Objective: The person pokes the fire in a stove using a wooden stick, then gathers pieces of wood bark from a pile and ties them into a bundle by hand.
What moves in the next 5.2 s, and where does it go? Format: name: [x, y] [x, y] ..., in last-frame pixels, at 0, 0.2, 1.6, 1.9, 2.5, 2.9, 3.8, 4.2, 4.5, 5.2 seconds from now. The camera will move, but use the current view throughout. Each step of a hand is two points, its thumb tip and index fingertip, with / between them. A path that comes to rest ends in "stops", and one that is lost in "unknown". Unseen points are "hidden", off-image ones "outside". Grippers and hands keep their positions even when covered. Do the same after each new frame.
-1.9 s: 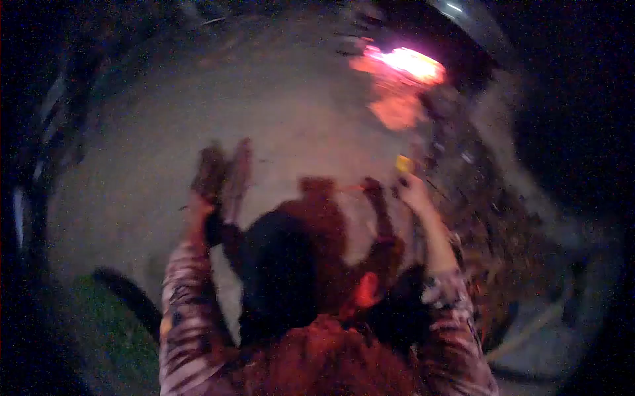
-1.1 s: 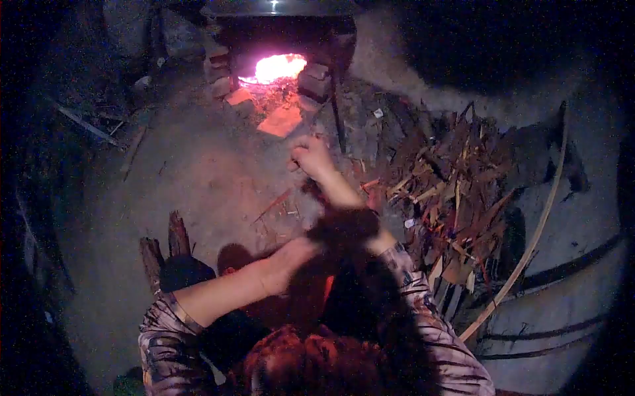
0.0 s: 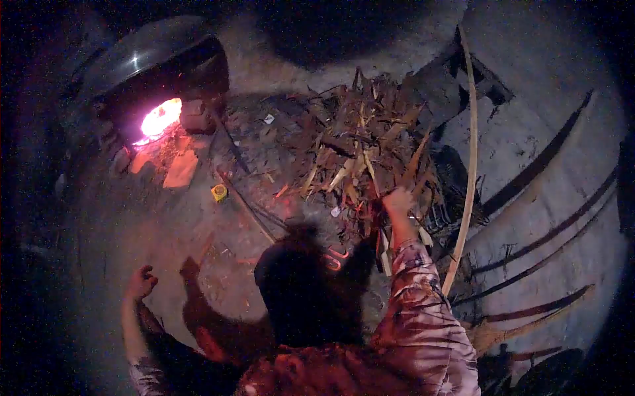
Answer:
long metal fire tongs with red handles: [283, 226] [283, 226] [283, 226] [283, 226] [283, 226] [283, 226] [283, 226] [283, 226] [283, 226] [297, 229]
long pale pointed wood strip: hidden [427, 183] [420, 169] [421, 170] [421, 164] [433, 162] stops
left hand: [154, 280]/[149, 267] [152, 284]/[148, 274] [153, 286]/[150, 275] [156, 287]/[153, 276] [159, 287]/[155, 276] [149, 289]/[146, 280] [144, 287]/[140, 276] [144, 299]/[140, 289] [147, 294]/[144, 285] [148, 300]/[144, 289]
right hand: [385, 189]/[398, 194] [390, 199]/[396, 204] [384, 184]/[385, 184] [408, 201]/[410, 200] [383, 185]/[386, 183] [390, 196]/[392, 192] [331, 203]/[330, 195] [318, 252]/[322, 239] [319, 258]/[323, 244] [313, 272]/[318, 260]

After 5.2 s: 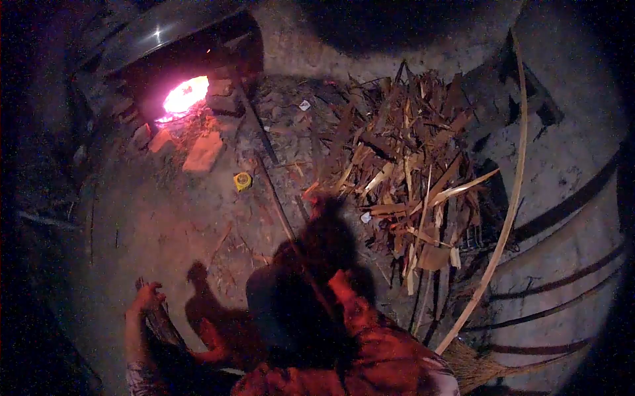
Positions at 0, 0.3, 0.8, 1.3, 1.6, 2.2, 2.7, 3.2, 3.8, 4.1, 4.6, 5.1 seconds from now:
long metal fire tongs with red handles: [316, 236] [314, 245] [316, 249] [388, 242] [430, 209] [423, 194] [421, 189] [392, 156] [369, 177] [349, 187] [381, 192] [340, 160]
left hand: [161, 298]/[158, 286] [162, 301]/[157, 289] [163, 295]/[158, 283] [168, 285]/[162, 272] [170, 281]/[166, 270] [171, 295]/[166, 281] [172, 287]/[168, 275] [167, 289]/[163, 278] [170, 282]/[165, 270] [173, 285]/[167, 272] [175, 274]/[170, 262] [178, 278]/[172, 265]
right hand: [326, 281]/[332, 269] [327, 285]/[333, 275] [337, 268]/[334, 262] [411, 253]/[398, 263] [453, 227]/[447, 237] [450, 213]/[439, 224] [443, 207]/[436, 220] [404, 173]/[398, 182] [384, 186]/[383, 190] [362, 202]/[363, 209] [406, 196]/[394, 214] [354, 176]/[360, 189]

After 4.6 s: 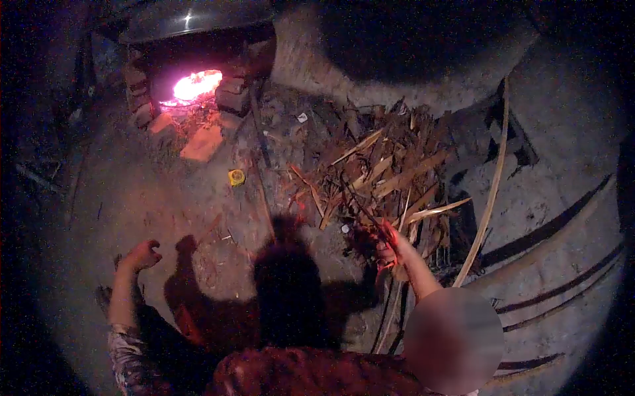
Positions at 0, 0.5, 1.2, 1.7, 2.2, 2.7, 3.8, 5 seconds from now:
long metal fire tongs with red handles: [365, 213] [331, 179] [308, 180] [327, 186] [308, 205] [297, 218] [263, 205] [295, 216]
bundle of bark strips: hidden hidden hidden [293, 180] [289, 187] [285, 191] [262, 182] [239, 174]
left hand: [159, 259]/[155, 247] [162, 263]/[157, 250] [158, 254]/[155, 242] [153, 255]/[151, 244] [157, 258]/[154, 246] [162, 257]/[160, 244] [152, 264]/[150, 249] [151, 239]/[158, 242]
right hand: [387, 220]/[374, 234] [342, 196]/[346, 208] [320, 200]/[321, 205] [341, 201]/[339, 209] [319, 226]/[316, 231] [309, 246]/[311, 248] [280, 222]/[289, 230] [351, 252]/[340, 259]

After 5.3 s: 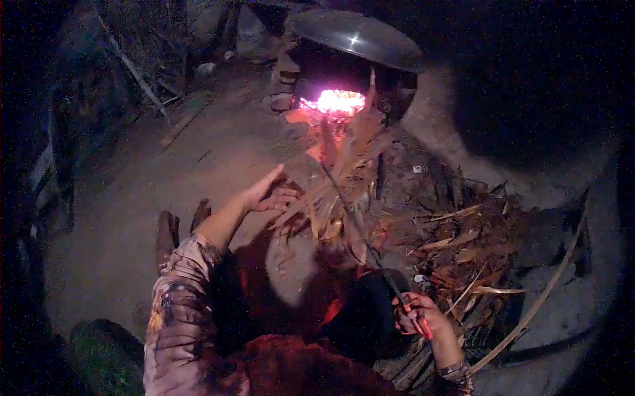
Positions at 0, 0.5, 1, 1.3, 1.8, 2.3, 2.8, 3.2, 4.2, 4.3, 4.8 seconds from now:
long metal fire tongs with red handles: [369, 247] [325, 251] [316, 257] [366, 274] [416, 249] [411, 239] [408, 233] [421, 244] [411, 247] [413, 233] [387, 265]
bundle of bark strips: [339, 178] [278, 180] [249, 187] [219, 167] [229, 181] [239, 185] [249, 190] [284, 188] [307, 163] [318, 164] [349, 175]
left hand: [281, 166]/[293, 183] [275, 164]/[284, 176] [230, 161]/[238, 166] [209, 159]/[215, 161] [220, 160]/[226, 162] [234, 171]/[238, 173] [243, 180]/[246, 180] [283, 174]/[289, 177] [306, 163]/[312, 162] [315, 170]/[321, 167] [360, 155]/[362, 163]
right hand: [417, 311]/[405, 303] [364, 295]/[358, 299] [384, 326]/[377, 302] [428, 326]/[423, 316] [428, 265]/[421, 273] [413, 257]/[417, 265] [412, 246]/[410, 253] [429, 280]/[429, 275] [435, 334]/[438, 309] [435, 328]/[439, 303] [397, 321]/[401, 302]

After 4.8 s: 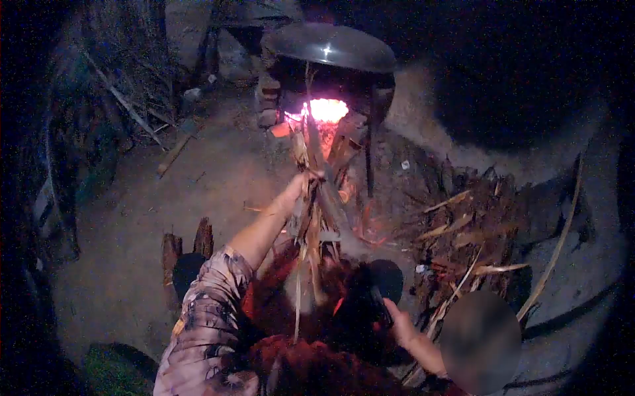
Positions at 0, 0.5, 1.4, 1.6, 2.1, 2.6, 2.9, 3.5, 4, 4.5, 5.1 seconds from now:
long metal fire tongs with red handles: [362, 272] [357, 277] [330, 261] [310, 237] [303, 238] hidden hidden hidden hidden hidden hidden
bundle of bark strips: [316, 193] [301, 209] [206, 155] [200, 162] [177, 173] [188, 172] [194, 187] [213, 172] [244, 165] [280, 183] [294, 210]
flat tan bark strip: [273, 207] [273, 207] [273, 207] [273, 207] [273, 207] [273, 207] [268, 201] [254, 160] hidden hidden hidden
left hand: [319, 175]/[324, 181] [298, 178]/[304, 182] [208, 153]/[203, 147] [198, 158]/[192, 152] [177, 165]/[169, 159] [188, 173]/[189, 169] [198, 189]/[199, 186] [216, 185]/[215, 178] [246, 196]/[251, 186] [270, 211]/[260, 190] [264, 238]/[261, 204]
right hand: [377, 323]/[380, 305] [382, 320]/[383, 297] [355, 275]/[365, 280] [334, 229]/[343, 228] [340, 244]/[343, 247] [294, 231]/[297, 222] [285, 202]/[289, 191] [265, 189]/[263, 189] [279, 225]/[276, 217] [283, 237]/[283, 221] [328, 206]/[326, 174]

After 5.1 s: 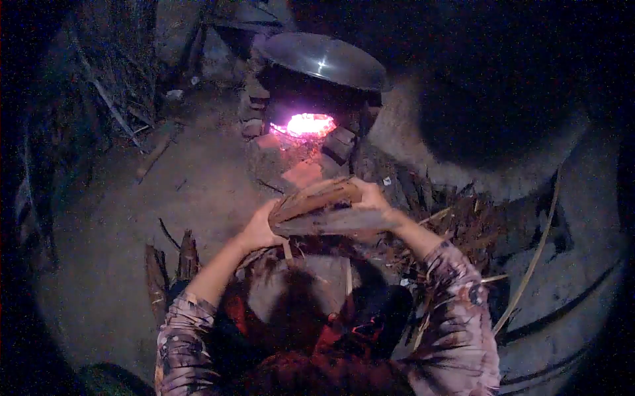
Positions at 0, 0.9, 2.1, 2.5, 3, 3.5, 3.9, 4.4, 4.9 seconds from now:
long metal fire tongs with red handles: hidden hidden hidden hidden [320, 266] [320, 266] [320, 266] [309, 284] [312, 269]
bundle of bark strips: [317, 210] [301, 178] [307, 140] [286, 132] [222, 141] [192, 135] [161, 141] [127, 181] [133, 179]
left hand: [288, 237]/[286, 202] [285, 197]/[284, 182] [308, 167]/[291, 153] [296, 148]/[289, 139] [227, 138]/[228, 137] [207, 147]/[202, 145] [174, 147]/[169, 148] [132, 174]/[132, 184] [136, 176]/[136, 177]
right hand: [349, 208]/[346, 179] [318, 150]/[319, 145] [309, 146]/[314, 140] [291, 124]/[291, 112] [288, 199]/[290, 190] [269, 164]/[268, 163] [294, 221]/[293, 214] [338, 300]/[336, 294] [346, 283]/[353, 284]

